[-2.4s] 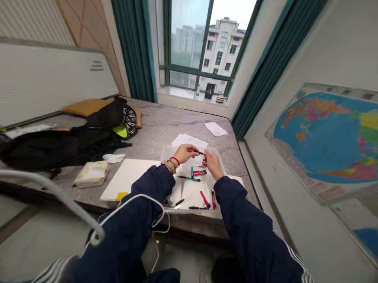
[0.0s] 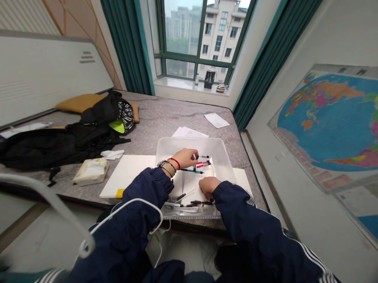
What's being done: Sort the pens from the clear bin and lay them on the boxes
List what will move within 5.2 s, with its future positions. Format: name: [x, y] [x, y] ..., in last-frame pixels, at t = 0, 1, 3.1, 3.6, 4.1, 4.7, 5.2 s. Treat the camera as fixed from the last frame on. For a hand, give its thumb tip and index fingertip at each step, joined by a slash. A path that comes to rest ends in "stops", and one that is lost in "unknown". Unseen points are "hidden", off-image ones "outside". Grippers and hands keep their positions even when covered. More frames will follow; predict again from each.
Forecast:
right hand: [211, 198]/[206, 195] [203, 194]/[200, 192] [200, 188]/[199, 188] [200, 199]/[199, 197] unknown

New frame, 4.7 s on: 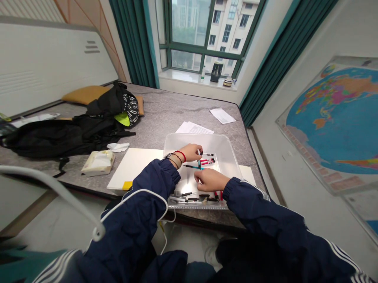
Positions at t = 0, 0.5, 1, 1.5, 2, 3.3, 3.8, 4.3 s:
right hand: [200, 185]/[198, 182] [207, 151]/[209, 151] [206, 150]/[207, 151] [205, 152]/[206, 152] [205, 153]/[207, 153] [212, 172]/[213, 173] unknown

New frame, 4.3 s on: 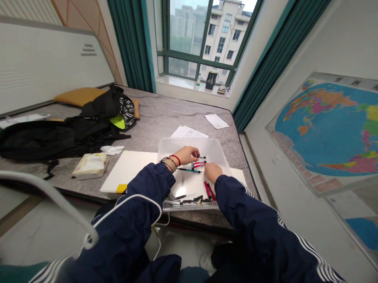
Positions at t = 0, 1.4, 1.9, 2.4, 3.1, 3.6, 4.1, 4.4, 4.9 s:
clear pen with black tip: hidden hidden hidden [177, 195] [182, 182] [185, 182] [186, 184] [188, 183] hidden

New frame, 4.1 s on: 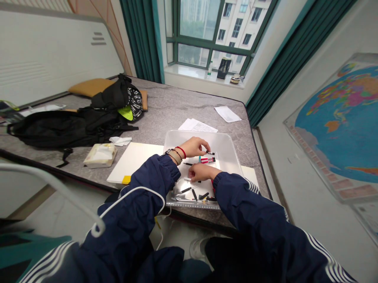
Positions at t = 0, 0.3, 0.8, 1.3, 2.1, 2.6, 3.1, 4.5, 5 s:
black pen piece: [202, 148] [202, 148] [201, 147] [203, 148] [200, 147] [196, 142] [196, 142] [200, 144] [200, 144]
clear pen barrel: hidden hidden hidden hidden [181, 191] [195, 156] [203, 143] stops
left hand: [203, 153]/[210, 152] [203, 152]/[209, 151] [204, 152]/[207, 150] [203, 152]/[207, 150] [202, 151]/[204, 149] [197, 145]/[199, 143] [198, 145]/[198, 143] [204, 149]/[204, 146] [203, 149]/[203, 147]
right hand: [193, 181]/[191, 179] [192, 177]/[192, 174] [193, 188]/[191, 187] [184, 190]/[185, 193] [183, 191]/[183, 191] [196, 163]/[195, 159] [206, 139]/[206, 137] [208, 136]/[206, 139] [206, 138]/[206, 142]

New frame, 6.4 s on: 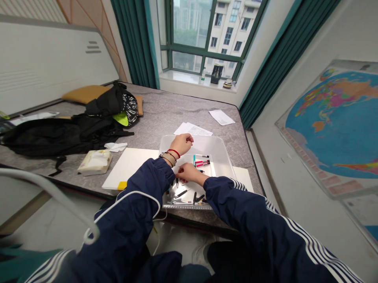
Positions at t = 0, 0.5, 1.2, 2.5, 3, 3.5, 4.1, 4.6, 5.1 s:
clear pen barrel: [191, 142] [191, 143] [195, 151] [194, 153] [194, 152] [194, 151] [194, 150] [192, 152] [192, 153]
left hand: [188, 143]/[193, 143] [188, 144]/[193, 143] [190, 150]/[196, 151] [190, 152]/[195, 153] [190, 152]/[196, 153] [190, 151]/[196, 152] [190, 150]/[196, 151] [189, 153]/[194, 154] [189, 155]/[193, 155]
right hand: [174, 176]/[179, 177] [173, 192]/[170, 190] [186, 173]/[185, 173] [184, 183]/[181, 184] [183, 178]/[180, 180] [191, 168]/[189, 167] [189, 173]/[189, 171] [193, 198]/[189, 192] [192, 205]/[189, 204]

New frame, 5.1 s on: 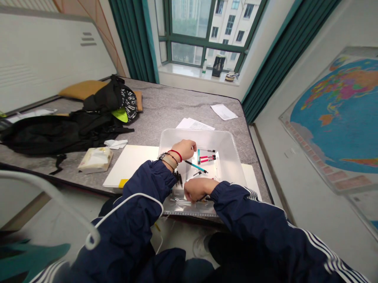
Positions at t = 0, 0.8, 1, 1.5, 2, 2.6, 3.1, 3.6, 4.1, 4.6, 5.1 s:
clear pen barrel: [194, 150] [195, 149] [195, 148] [195, 149] [194, 147] [196, 137] [194, 137] [193, 140] [192, 139] [192, 135] [197, 138]
short black pen grip: hidden [199, 197] [199, 197] [196, 194] [191, 186] [199, 142] [195, 141] [194, 142] [193, 142] [192, 142] [195, 146]
left hand: [191, 152]/[195, 152] [191, 149]/[196, 150] [191, 149]/[196, 149] [191, 149]/[196, 150] [191, 150]/[196, 150] [200, 136]/[199, 142] [199, 138]/[198, 140] [196, 140]/[195, 141] [197, 139]/[196, 140] [194, 138]/[196, 136] [197, 143]/[201, 137]
right hand: [195, 203]/[192, 202] [184, 186]/[188, 185] [180, 170]/[191, 179] [200, 200]/[196, 193] [195, 188]/[192, 186] [200, 142]/[200, 143] [199, 148]/[198, 150] [199, 200]/[198, 198] [194, 204]/[195, 203] [197, 169]/[197, 171] [201, 146]/[201, 146]

